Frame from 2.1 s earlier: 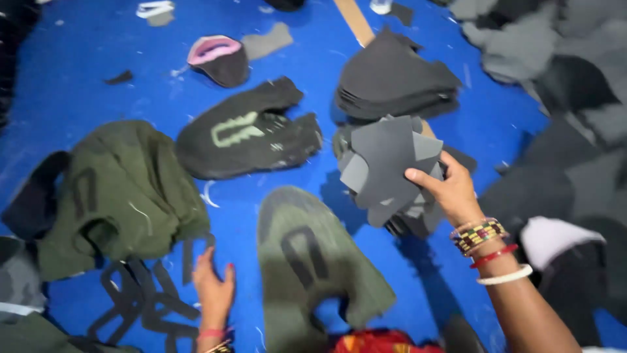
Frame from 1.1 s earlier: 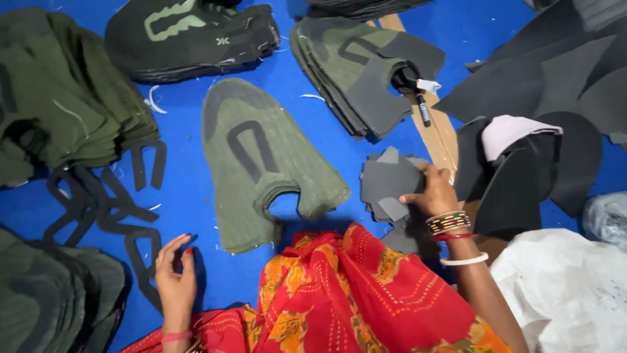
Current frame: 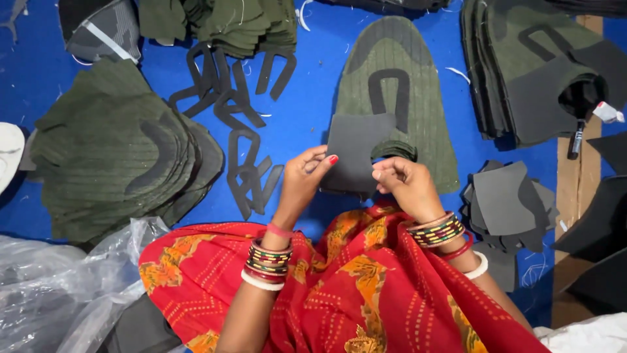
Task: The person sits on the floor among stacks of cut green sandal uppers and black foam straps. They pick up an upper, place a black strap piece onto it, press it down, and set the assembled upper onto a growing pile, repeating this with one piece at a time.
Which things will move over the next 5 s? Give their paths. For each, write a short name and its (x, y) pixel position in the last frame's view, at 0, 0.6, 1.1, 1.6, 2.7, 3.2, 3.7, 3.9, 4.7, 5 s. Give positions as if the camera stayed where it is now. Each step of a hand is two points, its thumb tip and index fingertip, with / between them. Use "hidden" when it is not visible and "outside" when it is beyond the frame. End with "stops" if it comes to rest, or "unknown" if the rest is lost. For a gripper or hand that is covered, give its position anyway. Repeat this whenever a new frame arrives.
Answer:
stack of grey foam pieces: (509, 206) (509, 206) (509, 206) (521, 222) outside hidden hidden hidden hidden hidden
single grey foam piece: (355, 150) (355, 151) (396, 144) (533, 211) outside hidden hidden hidden hidden hidden
black U-shaped foam strap: (259, 186) (259, 186) (259, 186) (259, 186) (259, 186) (259, 186) (259, 186) (259, 186) (281, 175) (269, 176)
left hand: (332, 161)/(331, 149) (334, 154)/(329, 144) (324, 152)/(331, 145) (300, 167)/(306, 160) unknown
right hand: (378, 175)/(375, 171) (373, 175)/(372, 171) (425, 175)/(425, 167) (533, 213)/(569, 209) outside outside outside (462, 119)/(463, 97) (329, 224)/(325, 217) (365, 201)/(357, 193)

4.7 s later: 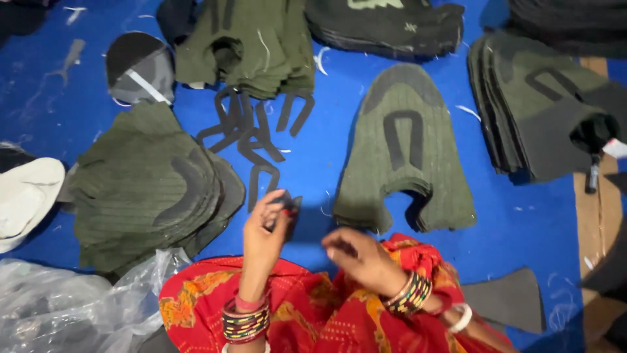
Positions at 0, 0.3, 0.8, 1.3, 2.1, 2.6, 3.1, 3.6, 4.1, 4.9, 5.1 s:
green shoe upper: (142, 181) (142, 181) (142, 181) (142, 181) (116, 203) (54, 187) outside (345, 211) (439, 192) (419, 159) (419, 159)
black U-shaped foam strap: (286, 211) (276, 211) (280, 227) (280, 227) (280, 227) (280, 227) (280, 227) (280, 227) (280, 227) (280, 227) (293, 217)
left hand: (286, 214)/(280, 194) (292, 225)/(288, 212) (278, 120)/(265, 106) (189, 220)/(173, 210) (167, 204)/(160, 204) outside outside (334, 210)/(242, 172) (368, 189)/(364, 158) (337, 190)/(331, 176) (299, 217)/(288, 213)
right hand: (328, 259)/(325, 252) (361, 237)/(355, 229) (368, 280)/(365, 273) (311, 263)/(306, 255) (222, 238)/(186, 220) (243, 236)/(204, 225) (214, 238)/(207, 173) (456, 242)/(425, 199) (495, 189)/(487, 154) (509, 171)/(492, 168) (519, 183)/(521, 178)

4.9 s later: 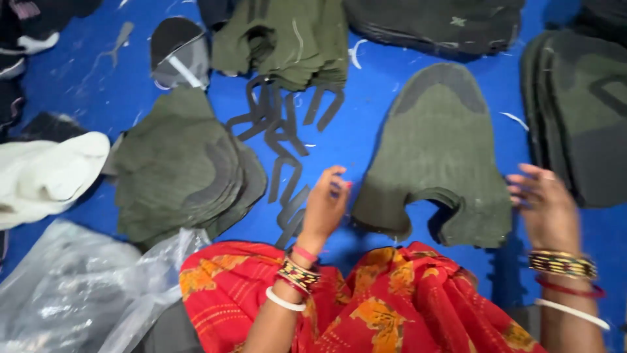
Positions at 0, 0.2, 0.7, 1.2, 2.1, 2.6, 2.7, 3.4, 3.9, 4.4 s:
green shoe upper: (176, 162) (176, 162) (176, 162) (176, 162) (176, 162) (176, 162) (176, 162) (176, 162) (156, 190) (166, 192)
black U-shaped foam strap: (294, 211) (304, 211) (308, 228) (403, 224) (439, 152) stops
left hand: (347, 187)/(342, 171) (310, 211)/(299, 206) (304, 226)/(295, 220) (385, 212)/(394, 194) (418, 148)/(417, 133) (429, 144)/(431, 116) (435, 150)/(438, 119) (271, 190)/(259, 179) (233, 202)/(218, 190) (221, 197)/(217, 199)
right hand: (540, 172)/(521, 169) (552, 186)/(555, 181) (493, 202)/(492, 188) (430, 225)/(429, 220) (456, 142)/(458, 129) (449, 144)/(458, 122) (438, 150)/(445, 118) (393, 212)/(395, 183) (265, 245)/(248, 215) (256, 245)/(235, 208)

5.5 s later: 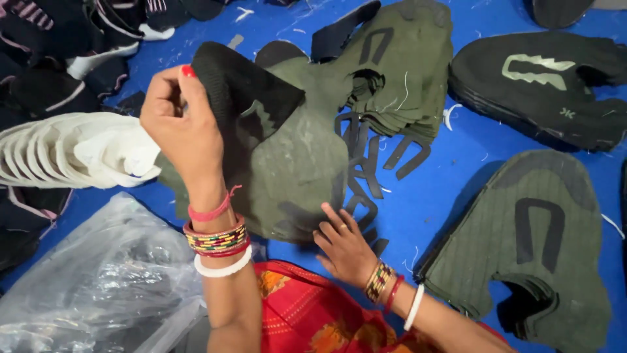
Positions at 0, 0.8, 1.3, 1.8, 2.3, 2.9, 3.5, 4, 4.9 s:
green shoe upper: (250, 103) (464, 174) (601, 261) (555, 271) (551, 260) stops
black U-shaped foam strap: (364, 181) (364, 181) (364, 181) (364, 181) (364, 181) (384, 189) (458, 285) (624, 329) (558, 260)
left hand: (186, 72)/(195, 79) (427, 156)/(428, 72) (508, 249)/(521, 230) (497, 255)/(485, 210) (392, 199)/(396, 186) (375, 176)/(372, 170) (449, 260)/(440, 253) (430, 206)/(419, 179) (519, 237)/(528, 224)
right hand: (320, 260)/(316, 233) (407, 244)/(523, 155) outside/(623, 248) (593, 293)/(609, 264) outside outside (484, 274)/(490, 268) outside (576, 250)/(576, 241)

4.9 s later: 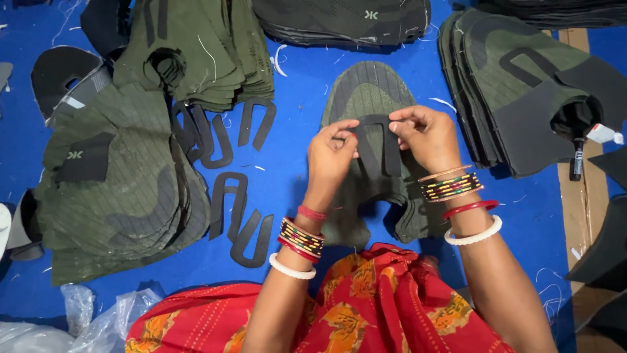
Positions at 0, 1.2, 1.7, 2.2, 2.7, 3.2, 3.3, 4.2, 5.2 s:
green shoe upper: (110, 169) (110, 169) (110, 169) (112, 160) outside (82, 121) (164, 110) (198, 162) (198, 167)
black U-shaped foam strap: (377, 142) (370, 131) stops
left hand: (354, 137)/(357, 122) (369, 205)/(367, 165) (179, 195)/(139, 183) (132, 192)/(136, 193) outside (14, 265)/outside (68, 241)/(35, 131) (102, 161)/(77, 161) (45, 141)/(30, 124)
right hand: (394, 126)/(392, 118) (383, 196)/(384, 153) (241, 215)/(228, 198) (183, 258)/(153, 224) (185, 269)/(143, 245) (225, 108)/(247, 67) (275, 99)/(282, 94) (294, 172)/(305, 131) (376, 221)/(354, 219)

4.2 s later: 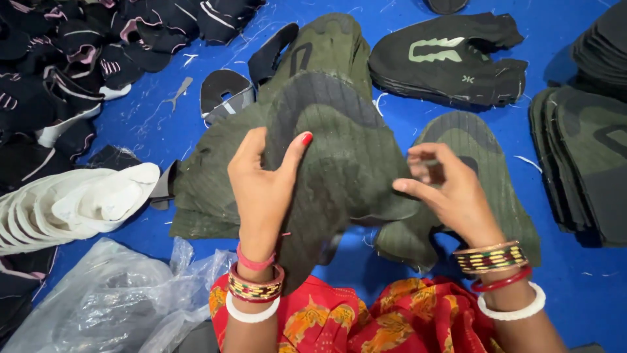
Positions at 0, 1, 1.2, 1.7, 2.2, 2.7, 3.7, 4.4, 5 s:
green shoe upper: (328, 162) (325, 166) (332, 156) (357, 193) (476, 217) (502, 175) (468, 193) stops
black U-shaped foam strap: (318, 203) (318, 203) (318, 203) (318, 203) (318, 203) (318, 203) (319, 200) (384, 205) (472, 205)
left hand: (300, 135)/(285, 133) (258, 122)/(250, 113) (258, 122)/(247, 105) (322, 131)/(335, 128) (389, 194)/(407, 172) (437, 188)/(426, 141) (336, 212)/(327, 204) (365, 211)/(367, 207) (455, 211)/(456, 190)
right hand: (398, 184)/(412, 158) (458, 245)/(441, 234) (493, 237)/(519, 177) (424, 200)/(420, 178) (595, 161)/(519, 167) (565, 220)/(579, 166) (581, 255)/(585, 249) (437, 221)/(441, 192) (493, 199)/(499, 193)

